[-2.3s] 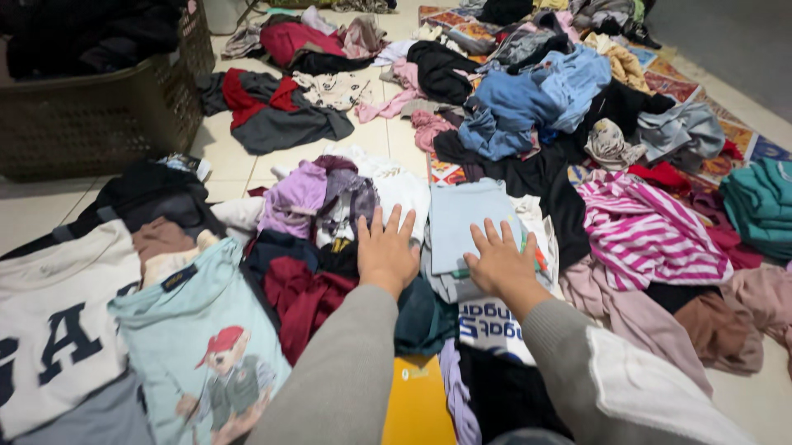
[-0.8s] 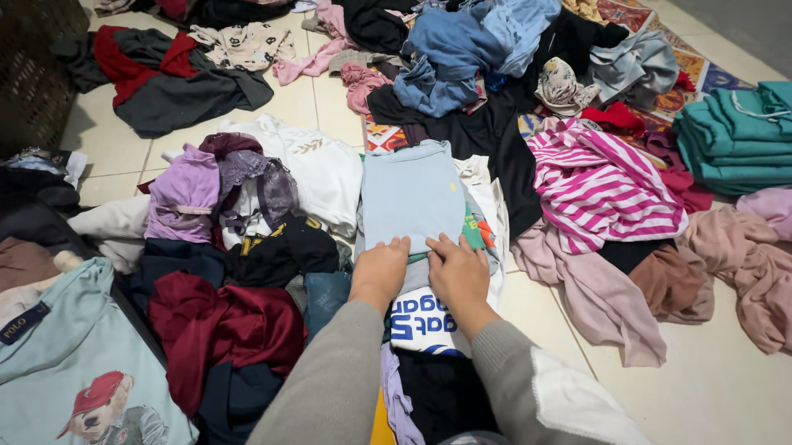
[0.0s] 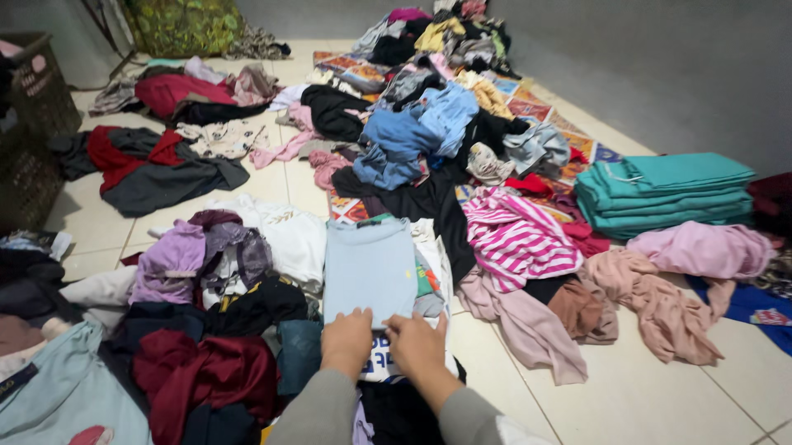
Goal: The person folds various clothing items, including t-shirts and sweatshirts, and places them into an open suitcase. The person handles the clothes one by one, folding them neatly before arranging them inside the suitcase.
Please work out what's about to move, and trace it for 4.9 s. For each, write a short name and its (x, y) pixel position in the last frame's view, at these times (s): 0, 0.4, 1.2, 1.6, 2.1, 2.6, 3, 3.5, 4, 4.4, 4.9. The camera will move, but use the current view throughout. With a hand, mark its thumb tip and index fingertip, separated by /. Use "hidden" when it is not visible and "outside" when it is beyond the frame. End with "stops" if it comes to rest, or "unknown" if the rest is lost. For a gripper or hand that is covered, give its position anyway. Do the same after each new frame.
light blue folded shirt: (370, 274) (366, 301) (375, 352) (382, 365) (380, 391) (315, 359) (180, 351) (39, 359) outside (41, 323) (17, 329)
left hand: (362, 331)/(366, 321) (355, 362)/(359, 360) (358, 412)/(367, 400) (336, 376)/(338, 379) (331, 391)/(304, 373) (247, 370)/(243, 326) (16, 392)/(21, 339) outside outside outside outside
right hand: (389, 331)/(386, 326) (395, 346)/(399, 343) (397, 393)/(428, 338) (419, 390)/(428, 328) (410, 411)/(404, 357) (318, 370)/(316, 294) (119, 378)/(135, 286) outside outside (53, 318)/(52, 307) outside

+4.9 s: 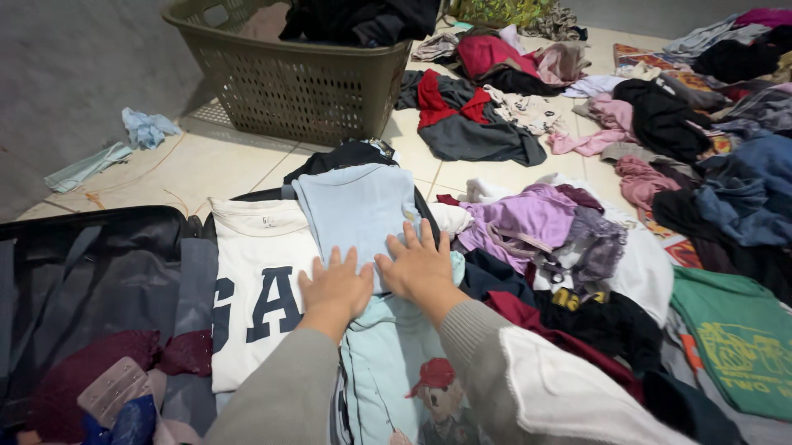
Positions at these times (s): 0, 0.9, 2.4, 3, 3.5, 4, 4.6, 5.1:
green t-shirt with yellow print: (738, 346) (738, 346) (738, 346) (755, 318) (765, 327) (756, 368) (724, 411) outside
left hand: (368, 268)/(353, 247) (621, 266)/(565, 169) outside outside outside (769, 421)/(723, 399) outside outside/(790, 434)
right hand: (377, 258)/(389, 234) (734, 278)/(735, 201) outside outside outside outside outside outside

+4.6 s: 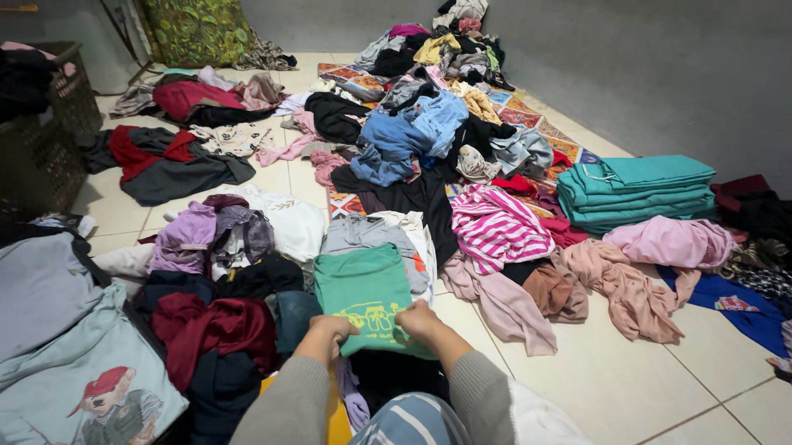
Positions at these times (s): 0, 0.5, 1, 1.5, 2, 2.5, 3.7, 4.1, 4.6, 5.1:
green t-shirt with yellow print: (365, 298) (365, 315) (299, 288) (136, 312) outside outside outside outside stops
left hand: (358, 330)/(347, 330) (338, 330)/(325, 295) (263, 297)/(251, 258) (25, 350)/(9, 297) outside outside outside outside (112, 343)/(98, 302) (220, 287)/(219, 246)
right hand: (397, 320)/(411, 311) (382, 328)/(393, 292) (314, 279)/(326, 230) (117, 310)/(141, 237) outside outside outside (83, 444)/(95, 405) (249, 298)/(253, 267) (374, 253)/(374, 222)

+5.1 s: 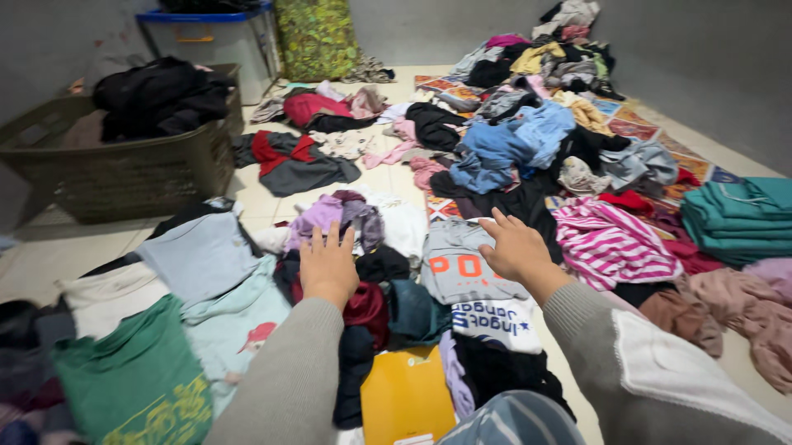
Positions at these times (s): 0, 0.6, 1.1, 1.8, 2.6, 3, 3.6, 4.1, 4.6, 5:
gray t-shirt with orange POLO lettering: (464, 262) (464, 262) (481, 242) (481, 270) (485, 297) (481, 325) (494, 321) (433, 279) (314, 263) (212, 299)
left hand: (347, 262)/(349, 226) (459, 295)/(457, 266) (482, 285)/(474, 265) (467, 309)/(469, 307) (479, 314)/(477, 309) (452, 325)/(443, 333) (461, 302)/(464, 333) (383, 250)/(391, 255) (252, 240)/(258, 238) (138, 288)/(156, 284)
right hand: (482, 249)/(482, 220) (504, 302)/(491, 276) (500, 282)/(496, 273) (501, 308)/(498, 305) (510, 305)/(498, 310) (515, 331)/(495, 327) (525, 308)/(499, 298) (467, 242)/(452, 240) (351, 232)/(336, 225) (235, 266)/(222, 264)

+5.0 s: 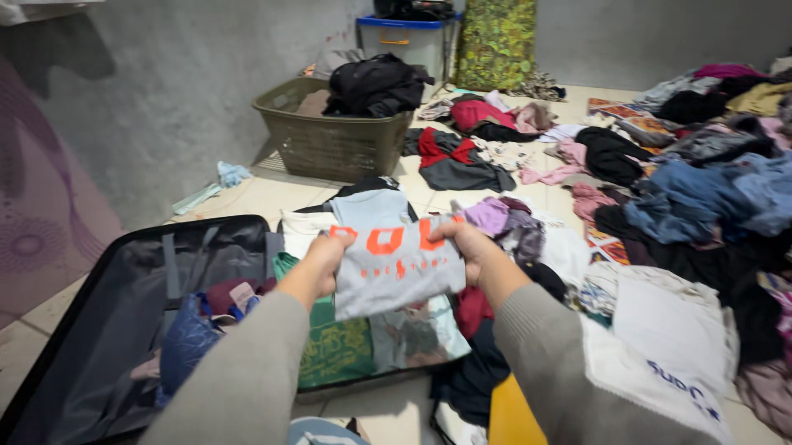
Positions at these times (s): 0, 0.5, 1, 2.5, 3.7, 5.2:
gray t-shirt with orange POLO lettering: (396, 261) (390, 276) (392, 323) (397, 315) (401, 311) (393, 297)
left hand: (354, 236)/(361, 237) (351, 278)/(332, 261) (357, 321)/(352, 329) (343, 267)/(335, 273) (364, 265)/(359, 269) (382, 326)/(340, 296)
right hand: (431, 239)/(416, 235) (426, 279)/(424, 273) (438, 336)/(445, 304) (415, 250)/(418, 237) (423, 310)/(421, 282) (402, 328)/(400, 312)

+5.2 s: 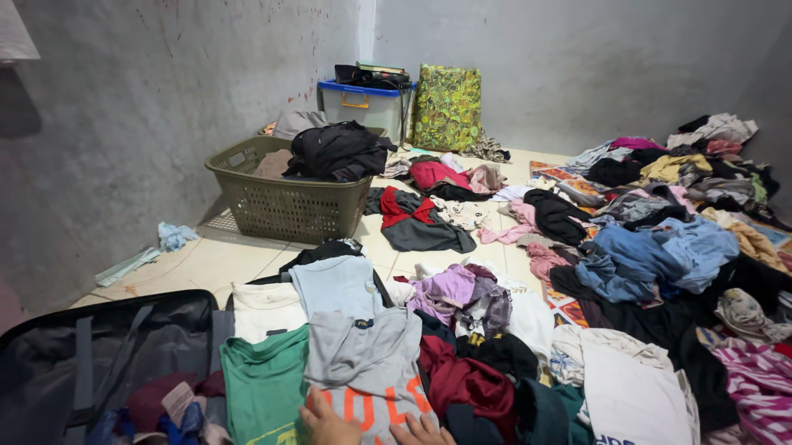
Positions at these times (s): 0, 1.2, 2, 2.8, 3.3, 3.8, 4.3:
gray t-shirt with orange POLO lettering: (369, 377) (386, 386) (361, 374) (358, 361) stops
white t-shirt with blue lettering: (634, 396) (634, 396) (634, 396) (634, 396) (634, 396) (634, 396) (650, 421)
left hand: (358, 418)/(307, 383) (350, 336)/(339, 322) (377, 360)/(355, 333) (499, 337)/(476, 297) (600, 380)/(575, 333) outside/(625, 400) (654, 442)/(623, 417)
right hand: (386, 427)/(383, 405) (354, 439)/(351, 426) (389, 430)/(391, 421) (546, 367)/(549, 329) (655, 407)/(659, 372) outside/(677, 431) outside

